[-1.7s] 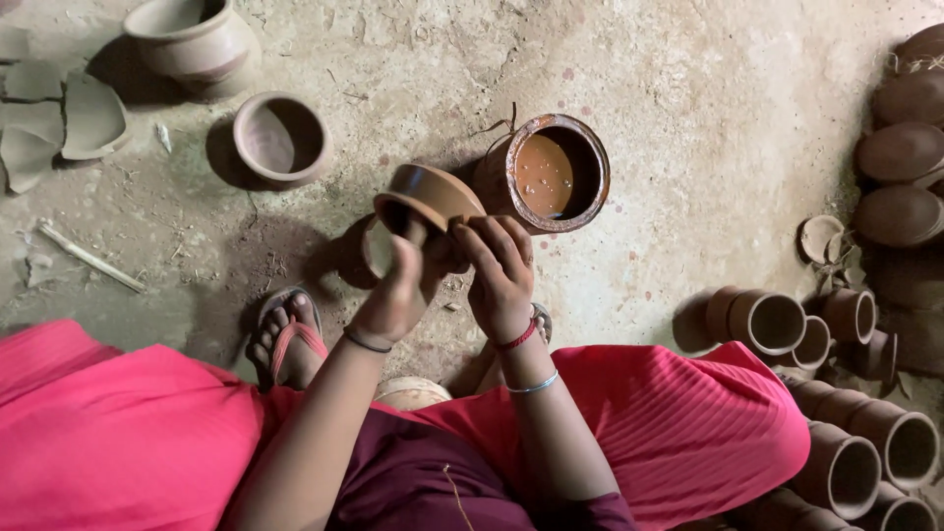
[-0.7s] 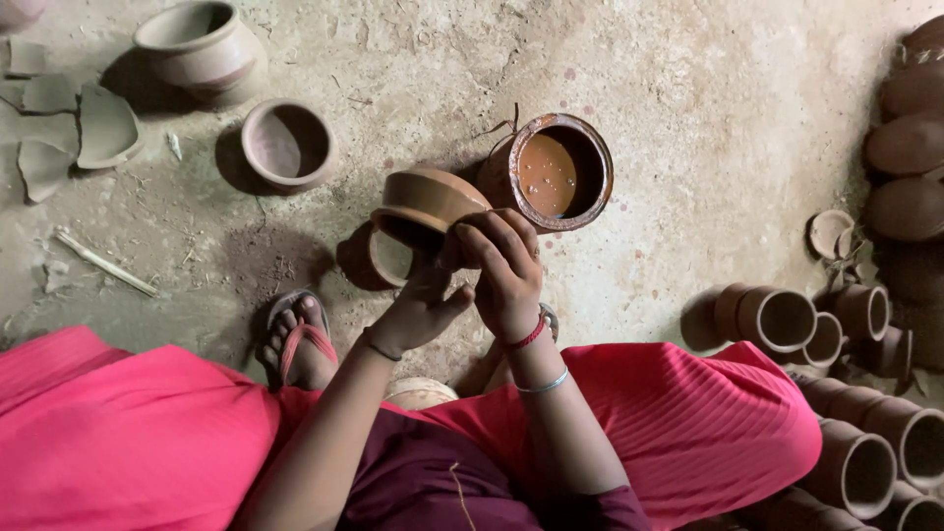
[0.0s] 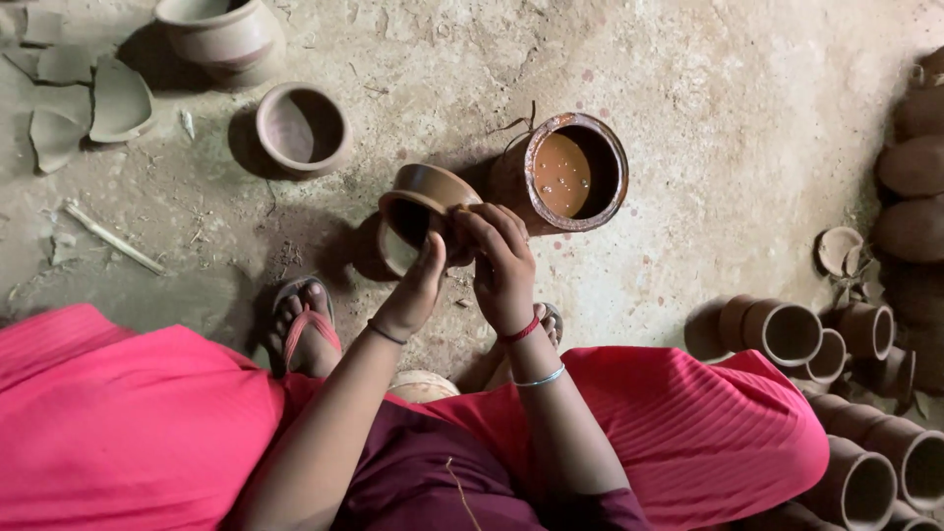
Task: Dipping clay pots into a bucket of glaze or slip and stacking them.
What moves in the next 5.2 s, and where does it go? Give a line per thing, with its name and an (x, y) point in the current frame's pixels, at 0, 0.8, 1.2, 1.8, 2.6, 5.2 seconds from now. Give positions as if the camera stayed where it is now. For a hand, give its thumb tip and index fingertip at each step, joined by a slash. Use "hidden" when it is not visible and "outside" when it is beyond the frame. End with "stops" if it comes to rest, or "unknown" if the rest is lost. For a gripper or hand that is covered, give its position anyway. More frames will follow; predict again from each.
small clay pot with brown slip coating: (429, 208) (411, 235) (417, 234) (401, 231) (410, 226) (654, 444)
small slip-soaked sponge: (457, 236) (473, 244) hidden hidden (398, 241) (610, 448)
left hand: (425, 228)/(447, 194) (416, 186)/(415, 192) (619, 331)/(607, 242) (627, 348)/(620, 267) (631, 364)/(630, 279) unknown
right hand: (469, 238)/(461, 213) (472, 241)/(480, 226) (411, 222)/(414, 192) (424, 214)/(395, 196) (403, 243)/(401, 214) (636, 452)/(627, 443)

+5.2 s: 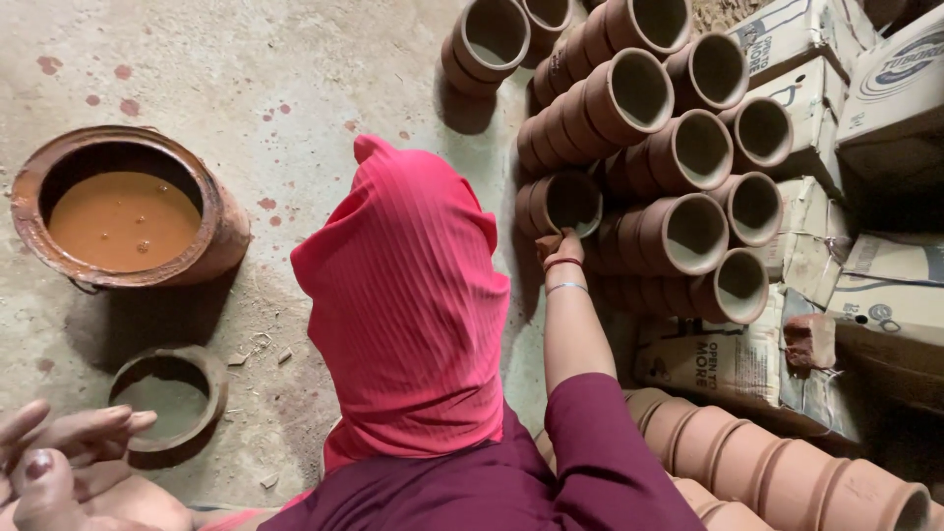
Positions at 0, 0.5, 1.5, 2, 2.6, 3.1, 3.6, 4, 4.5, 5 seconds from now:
small clay pot with brown slip coating: (566, 205) (564, 207) (575, 204) (574, 221) (572, 253) (572, 253) hidden hidden hidden hidden
small round clay pot: outside outside outside outside outside (64, 437) (69, 469) (180, 392) (91, 430) (80, 489)
small slip-soaked sponge: (547, 246) (545, 248) (541, 245) outside (154, 217) (146, 223) (125, 220) (105, 213) (108, 220) (77, 212)
right hand: (565, 224)/(552, 229) (564, 225)/(549, 231) (569, 218)/(556, 238) outside (155, 217)/(145, 201) (142, 223)/(124, 213) (145, 217)/(128, 224) (124, 213)/(114, 221) (117, 219)/(102, 222) (88, 204)/(78, 217)

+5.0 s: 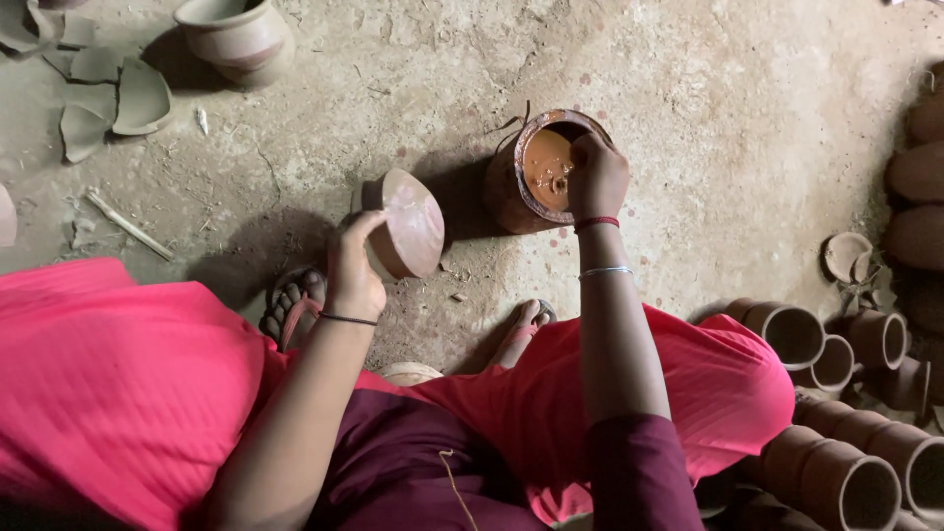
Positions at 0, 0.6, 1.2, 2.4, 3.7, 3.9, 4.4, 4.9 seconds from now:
small round clay pot: (403, 223) (433, 223) (438, 221) (399, 176) (426, 204) (417, 198) (417, 206) (424, 192)
small slip-soaked sponge: (577, 153) (491, 141) (501, 125) (436, 148) (490, 161) (495, 146) (487, 187) (484, 202)
left hand: (377, 213)/(381, 201) (379, 197)/(407, 188) (394, 201)/(411, 216) (330, 170)/(360, 149) (297, 179)/(378, 177) (293, 171)/(373, 170) (307, 181)/(382, 176) (327, 176)/(374, 176)
right hand: (584, 157)/(574, 155) (468, 176)/(481, 127) (474, 153)/(484, 117) (452, 176)/(457, 130) (492, 176)/(488, 136) (499, 175)/(492, 131) (485, 197)/(479, 160) (483, 187)/(484, 159)

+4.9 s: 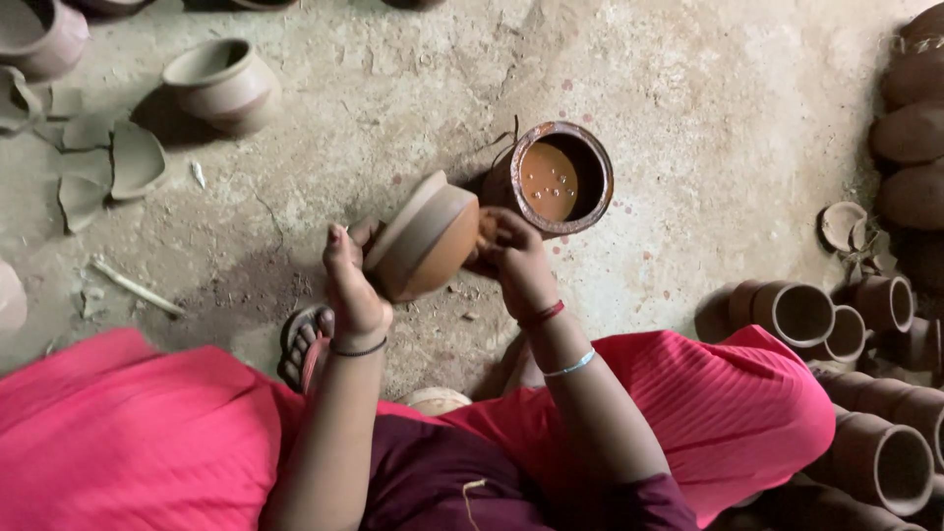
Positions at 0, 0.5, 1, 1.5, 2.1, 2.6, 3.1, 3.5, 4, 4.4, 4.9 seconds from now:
small round clay pot: (423, 237) (423, 264) (405, 264) (405, 254) (423, 256) (427, 268) (413, 222) (422, 226) (422, 233) (415, 219) (409, 228)
small slip-soaked sponge: (484, 239) (476, 241) (430, 258) (420, 263) (450, 236) (446, 235) (453, 213) (455, 239) (444, 241) (436, 242) (441, 248)
left hand: (327, 237)/(371, 226) (366, 243)/(387, 255) (329, 221)/(416, 232) (340, 212)/(412, 230) (391, 225)/(420, 227) (357, 217)/(436, 252) (336, 229)/(421, 217) (404, 281)/(443, 225) (449, 282)/(467, 227) (429, 272)/(442, 217) (455, 293)/(447, 227)
right hand: (481, 224)/(478, 197) (483, 257)/(468, 224) (459, 267)/(433, 238) (459, 272)/(429, 252) (462, 265)/(453, 233) (464, 253)/(439, 223) (457, 239)/(435, 210) (455, 243)/(441, 221) (455, 240)/(447, 212) (454, 239)/(438, 214) (450, 241)/(438, 213)

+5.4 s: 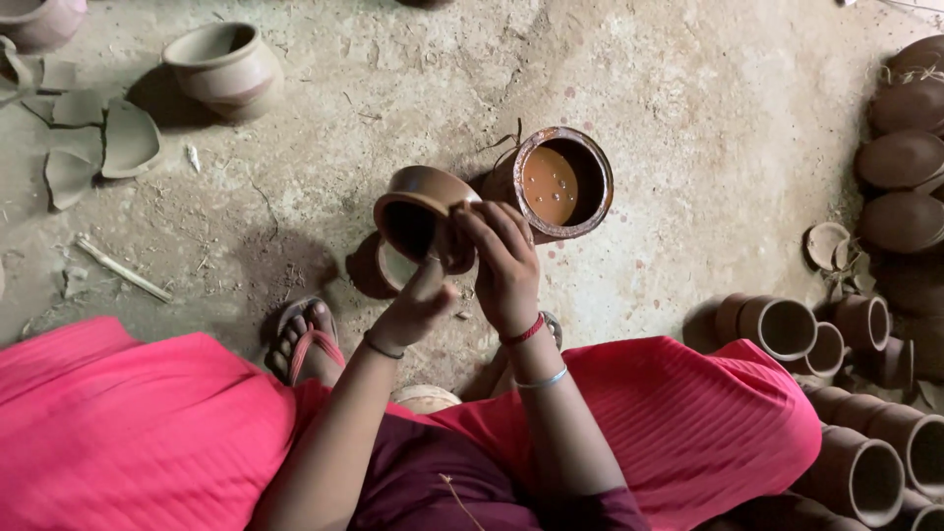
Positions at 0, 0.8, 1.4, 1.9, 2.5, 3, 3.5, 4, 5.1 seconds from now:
small round clay pot: (426, 215) (412, 221) (404, 248) (402, 252) (417, 249) (405, 250) (408, 246) (418, 240) (443, 226)
small slip-soaked sponge: (456, 233) (446, 234) (459, 270) (474, 249) (395, 295) (392, 298) (388, 302) (422, 285) (496, 263)
left hand: (430, 285)/(445, 209) (417, 247)/(428, 210) (374, 209)/(392, 215) (436, 212)/(421, 206) (582, 315)/(591, 273) (588, 315)/(597, 295) (594, 313)/(605, 299) (592, 315)/(603, 301) (635, 397)/(649, 381)
right hand: (469, 244)/(461, 223) (459, 241)/(449, 213) (457, 272)/(453, 260) (471, 250)/(482, 234) (410, 303)/(382, 290) (411, 253)/(375, 237) (392, 300)/(388, 277) (437, 290)/(417, 284) (493, 233)/(486, 237)

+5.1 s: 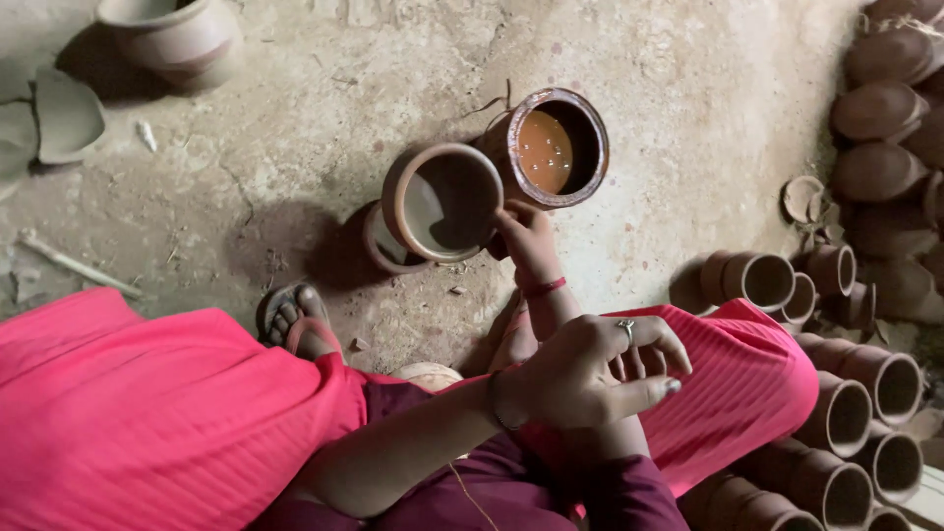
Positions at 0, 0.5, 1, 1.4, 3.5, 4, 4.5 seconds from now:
small round clay pot: (444, 202) (942, 395) (731, 459) (677, 447) (690, 416) (700, 411) hidden
small slip-soaked sponge: (500, 240) (607, 384) (683, 485) (633, 462) hidden hidden (770, 408)
left hand: (667, 382)/(679, 366) (639, 286)/(641, 283) (565, 245)/(565, 232) (536, 238)/(529, 232) unknown
right hand: (498, 210)/(489, 213) outside (721, 481)/(715, 469) (659, 456)/(648, 456) (645, 400)/(686, 405) (656, 394)/(687, 403) (818, 421)/(812, 422)

